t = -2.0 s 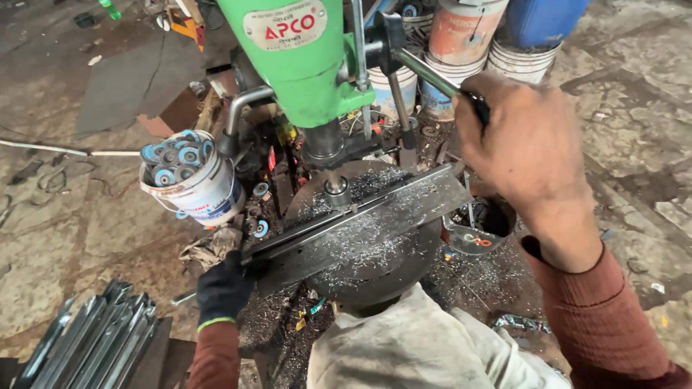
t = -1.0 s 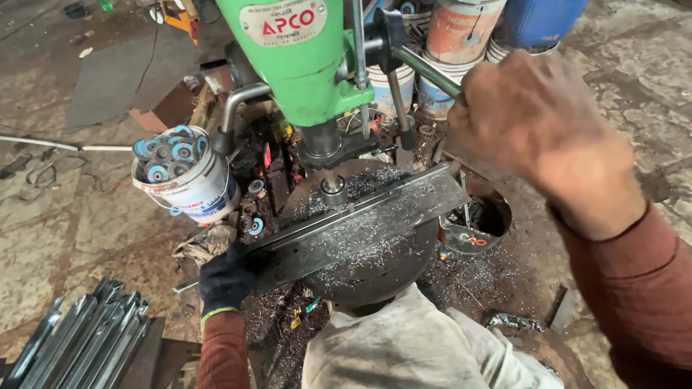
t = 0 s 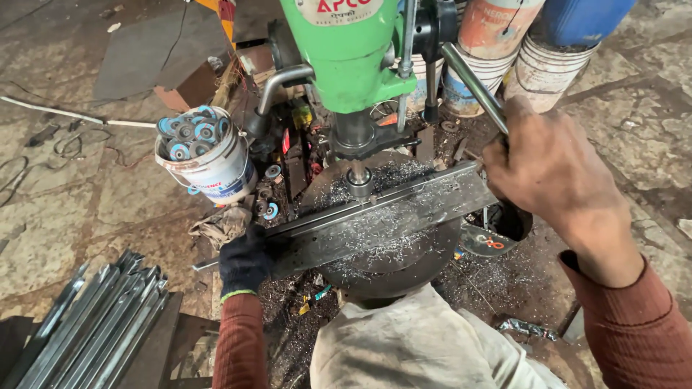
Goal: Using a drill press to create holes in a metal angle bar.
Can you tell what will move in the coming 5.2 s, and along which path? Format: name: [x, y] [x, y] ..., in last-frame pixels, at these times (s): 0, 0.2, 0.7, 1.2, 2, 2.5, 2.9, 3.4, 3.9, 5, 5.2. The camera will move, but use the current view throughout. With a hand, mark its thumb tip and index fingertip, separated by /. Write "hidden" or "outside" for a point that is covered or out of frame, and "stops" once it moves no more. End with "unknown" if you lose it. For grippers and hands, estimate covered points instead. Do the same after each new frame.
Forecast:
metal angle bar: [337, 214] [340, 214] [336, 213] [329, 213] [323, 213] [322, 214] [328, 217] [329, 216] [331, 216] [362, 206] [361, 207]
drill press feed handle with black grip: [476, 90] [478, 93] [485, 101] [494, 121] [481, 137] [449, 108] [448, 96] [445, 94] [444, 97] [490, 82] [491, 85]
left hand: [283, 240]/[262, 235] [285, 241]/[263, 234] [288, 241]/[265, 240] [283, 239]/[257, 242] [281, 239]/[251, 242] [277, 233]/[257, 231] [280, 241]/[258, 237] [282, 241]/[259, 236] [277, 240]/[257, 236] [293, 252]/[244, 218] [281, 253]/[255, 220]
right hand: [514, 142]/[513, 134] [510, 144]/[519, 128] [501, 155]/[513, 142] [498, 156]/[508, 151] [478, 157]/[478, 151] [438, 125]/[444, 128] [436, 121]/[442, 124] [434, 118]/[437, 120] [435, 124]/[439, 125] [512, 112]/[518, 94] [513, 116]/[519, 100]

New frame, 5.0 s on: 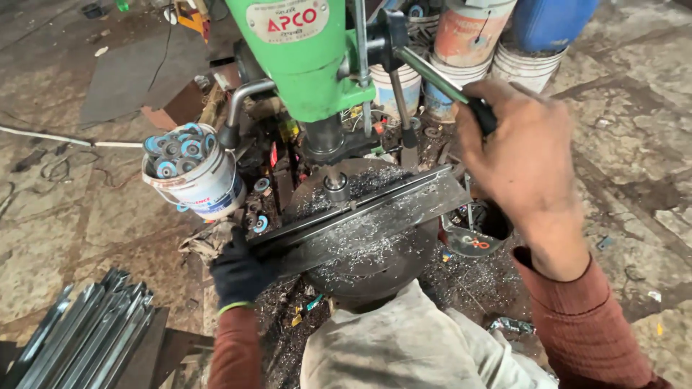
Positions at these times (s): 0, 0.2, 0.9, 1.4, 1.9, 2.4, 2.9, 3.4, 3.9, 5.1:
drill press feed handle with black grip: [441, 83] [442, 86] [441, 86] [436, 85] [430, 74] [425, 84] [431, 95] [433, 99] [436, 109] [421, 114]
left hand: [283, 256]/[235, 226] [271, 257]/[246, 227] [280, 255]/[250, 245] [276, 247]/[249, 245] [273, 245]/[253, 237] [272, 244]/[250, 238] [272, 245]/[251, 239] [272, 245]/[252, 244] [274, 250]/[255, 250] [273, 253]/[255, 249]
right hand: [462, 108]/[466, 92] [464, 112]/[468, 97] [463, 114]/[470, 98] [459, 108]/[469, 97] [498, 80]/[477, 94] [460, 117]/[468, 118] [449, 141]/[464, 123] [451, 150]/[459, 122] [452, 157]/[462, 149] [416, 143]/[419, 150]

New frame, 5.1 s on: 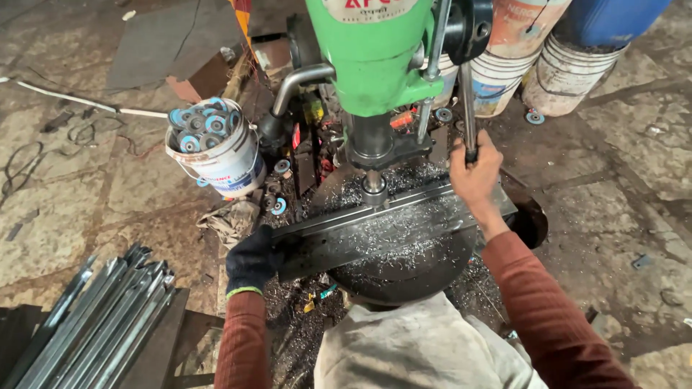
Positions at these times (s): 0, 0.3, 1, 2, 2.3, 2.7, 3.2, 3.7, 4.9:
metal angle bar: [378, 206] [379, 204] [390, 211] [380, 202] [381, 202] [384, 221] [391, 215] [388, 207] [391, 207]
drill press feed handle with black grip: [468, 110] [464, 108] [476, 109] [472, 108] [518, 93] [526, 99] [534, 108] [535, 102] [526, 89]
left hand: [292, 243]/[273, 238] [285, 246]/[269, 237] [304, 243]/[282, 245] [287, 233]/[275, 231] [300, 239]/[263, 213] [294, 262]/[277, 257] [329, 235]/[312, 234] [336, 233]/[313, 228] [345, 229]/[322, 221]
right hand: [459, 142]/[461, 150] [454, 134]/[460, 144] [462, 133]/[466, 137] [464, 143]/[475, 147] [536, 130]/[549, 108] [551, 134]/[557, 112] [556, 144]/[560, 122] [554, 141]/[562, 118] [564, 127]/[579, 108]

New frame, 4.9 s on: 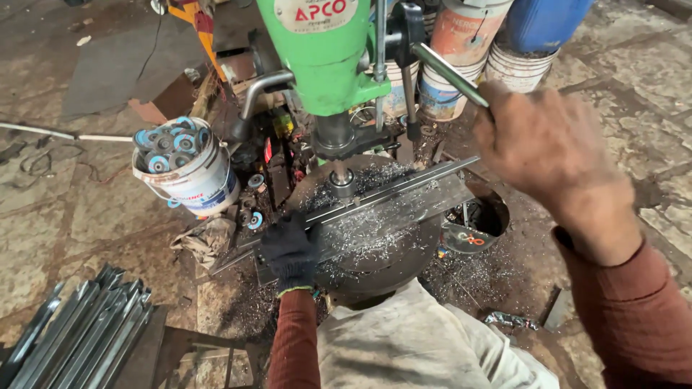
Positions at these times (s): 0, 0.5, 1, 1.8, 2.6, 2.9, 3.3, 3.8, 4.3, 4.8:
drill press feed handle with black grip: [454, 78] [447, 93] [443, 97] [452, 111] [451, 115] [437, 121] [425, 114] [424, 115] [415, 106] [448, 113]
right hand: [487, 107]/[498, 90] [479, 134]/[492, 119] [494, 118]/[458, 137] [463, 163]/[481, 165] [456, 167]/[465, 160] [427, 149]/[432, 153] [416, 132]/[418, 139] [415, 131]/[420, 139] [401, 110]/[403, 101] [455, 157]/[470, 150]

